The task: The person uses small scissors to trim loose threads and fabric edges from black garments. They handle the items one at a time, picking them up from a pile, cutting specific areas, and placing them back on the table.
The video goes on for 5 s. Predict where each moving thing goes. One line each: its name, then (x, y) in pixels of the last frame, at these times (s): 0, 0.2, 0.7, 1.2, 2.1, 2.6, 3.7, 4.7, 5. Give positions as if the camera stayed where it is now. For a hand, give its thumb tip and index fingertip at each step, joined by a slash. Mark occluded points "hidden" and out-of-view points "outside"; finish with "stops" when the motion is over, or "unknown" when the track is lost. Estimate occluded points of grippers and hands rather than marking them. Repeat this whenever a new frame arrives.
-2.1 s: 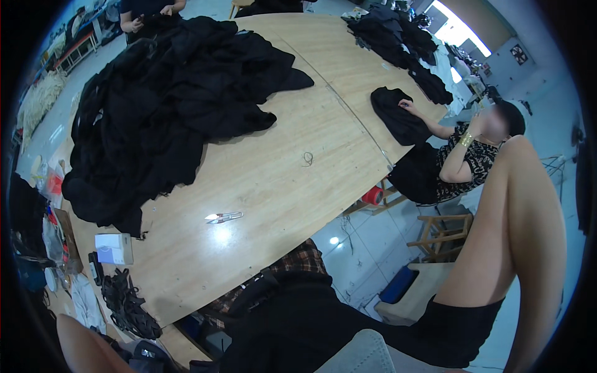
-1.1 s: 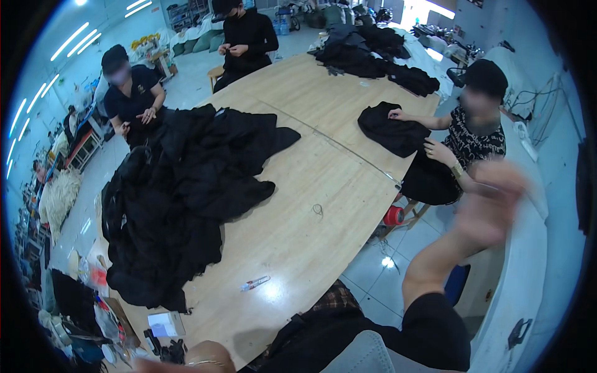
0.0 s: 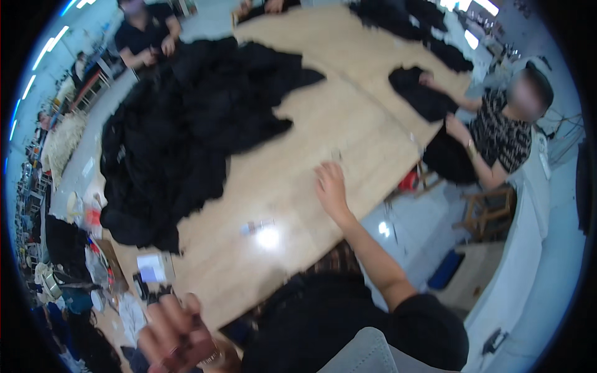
small red-handled thread snips: (257, 226) (257, 226) (257, 226) (257, 226) (257, 226) (255, 222) (213, 86) hidden hidden
black garment: hidden hidden hidden hidden hidden hidden (153, 176) (256, 200) (258, 201)
left hand: (165, 372)/(180, 362) (221, 300)/(232, 288) (285, 270)/(289, 257) (314, 310)/(318, 293) unknown
right hand: (317, 182)/(317, 172) (336, 162)/(342, 150) (344, 187)/(344, 186) (271, 226)/(266, 198) (249, 232)/(249, 206) (259, 226)/(256, 214) (205, 107)/(205, 94) (291, 209)/(288, 208) (275, 227)/(270, 222)

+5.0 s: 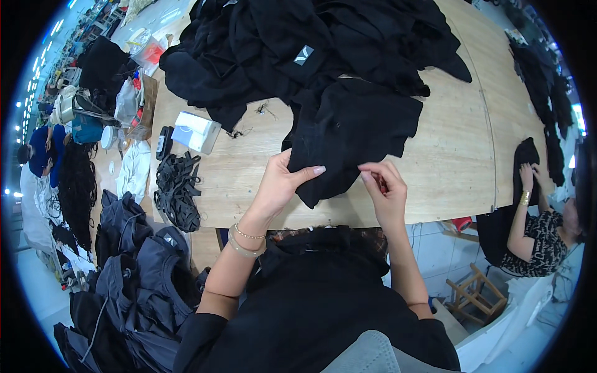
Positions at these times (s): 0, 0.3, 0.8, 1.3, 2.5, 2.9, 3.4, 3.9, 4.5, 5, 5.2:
small red-handled thread snips: hidden (351, 182) (351, 174) (370, 158) (352, 164) (353, 170) (351, 169) (426, 153) (420, 154) stops
black garment: (350, 135) (347, 138) (345, 141) (342, 148) (343, 148) (344, 150) (344, 145) (323, 147) stops
left hand: (321, 169)/(323, 156) (324, 177)/(327, 166) (321, 173)/(326, 162) (318, 167)/(323, 158) (319, 175)/(327, 167) (324, 176)/(331, 171) (319, 173)/(319, 160) (224, 144)/(215, 132) (243, 246)/(234, 254) (251, 233)/(248, 240) (249, 230)/(248, 236)
right hand: (362, 175)/(363, 167) (332, 159)/(332, 151) (332, 158)/(335, 153) (362, 165)/(368, 148) (340, 176)/(350, 160) (342, 178)/(353, 162) (344, 174)/(353, 162) (417, 153)/(427, 152) (405, 225)/(408, 223) (392, 181)/(389, 175) (388, 211)/(382, 204)

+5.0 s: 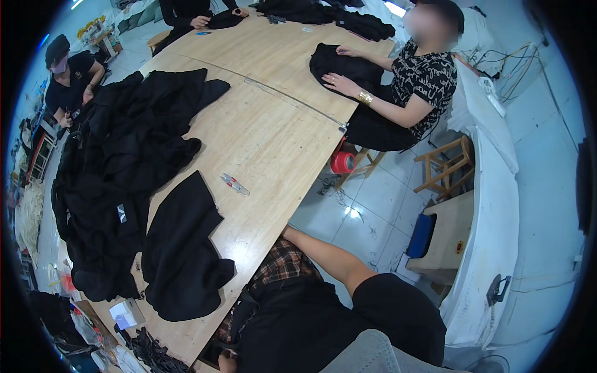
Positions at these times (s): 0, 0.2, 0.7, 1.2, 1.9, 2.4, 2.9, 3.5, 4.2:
small red-handled thread snips: (235, 185) (235, 185) (235, 185) (235, 185) (235, 185) (244, 175) (242, 183) stops
left hand: (228, 343)/(234, 348) (226, 342)/(233, 346) (215, 332)/(221, 329) (201, 325)/(204, 319) (224, 344)/(224, 339) (224, 354)/(233, 362) outside/(164, 363) outside/(159, 365) (186, 308)/(211, 305)
right hand: (258, 214)/(256, 213) (279, 234)/(274, 234) (279, 270)/(276, 245) (272, 277)/(265, 264) (260, 283)/(251, 268) (247, 183)/(254, 172) (242, 187)/(246, 180) stops

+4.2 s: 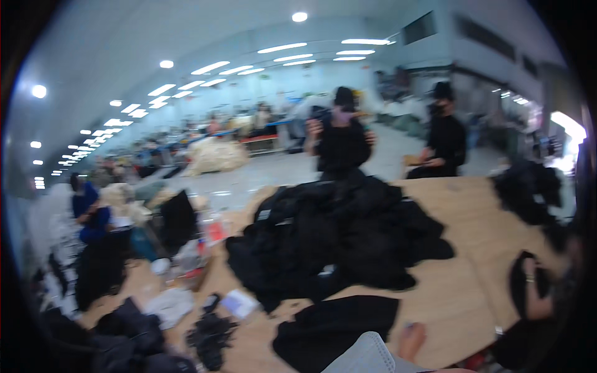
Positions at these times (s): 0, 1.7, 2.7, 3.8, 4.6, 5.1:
small red-handled thread snips: (409, 331) (401, 328) (409, 327) (407, 333) (327, 332) (372, 309)
black garment: (334, 328) (334, 328) (334, 328) (334, 328) (327, 342) (329, 323)
left hand: (377, 365)/outside outside (180, 343)/(202, 350) outside (281, 315)/(284, 322) (311, 322)/(313, 312)
right hand: (405, 331)/(412, 328) (403, 332)/(410, 327) (409, 329)/(413, 324) (401, 332)/(406, 333) (327, 334)/(327, 328) (371, 309)/(364, 304)

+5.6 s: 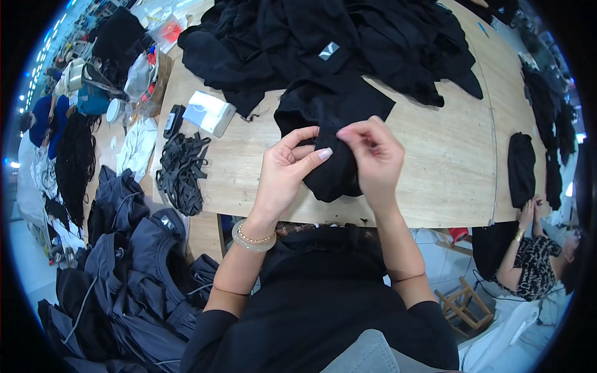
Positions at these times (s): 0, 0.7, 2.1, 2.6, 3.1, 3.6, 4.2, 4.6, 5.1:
small red-handled thread snips: (368, 142) (357, 157) (373, 134) (356, 150) (369, 154) (357, 157) (356, 156) (356, 156) (338, 158)
left hand: (325, 152)/(322, 131) (333, 164)/(320, 103) (326, 163)/(315, 112) (326, 164)/(316, 112) (322, 161)/(312, 110) (324, 163)/(317, 114) (319, 155)/(318, 115) (317, 156)/(318, 116) (317, 150)/(313, 114)
right hand: (346, 132)/(347, 133) (332, 149)/(338, 135) (364, 142)/(370, 123) (355, 161)/(357, 132) (354, 163)/(368, 142) (349, 166)/(361, 151) (349, 166)/(361, 149) (349, 165)/(361, 150) (329, 149)/(336, 140)

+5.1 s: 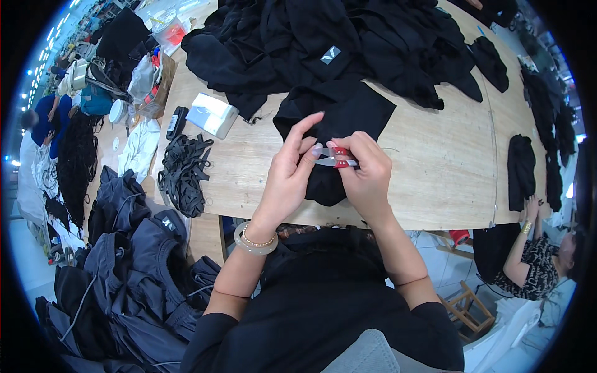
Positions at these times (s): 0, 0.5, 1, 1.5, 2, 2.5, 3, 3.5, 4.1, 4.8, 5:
small red-handled thread snips: (339, 159) (353, 143) (349, 146) (360, 143) (412, 119) (389, 124) (350, 140) (347, 143) (352, 130) (360, 88) (330, 146)
black garment: (334, 133) (328, 141) (331, 147) stops
left hand: (318, 151)/(314, 115) (306, 151)/(290, 105) (313, 151)/(301, 105) (314, 154)/(303, 108) (316, 155)/(303, 107) (314, 153)/(299, 107) (312, 153)/(299, 109) (311, 154)/(302, 112) (306, 147)/(301, 110) stops
right hand: (330, 150)/(337, 140) (346, 150)/(355, 133) (341, 157)/(349, 137) (337, 154)/(343, 129) (384, 117)/(382, 123) (370, 128)/(366, 135) (342, 157)/(346, 120) (339, 159)/(342, 123) (340, 142)/(347, 120) (350, 101)/(344, 93) (322, 142)/(317, 130)

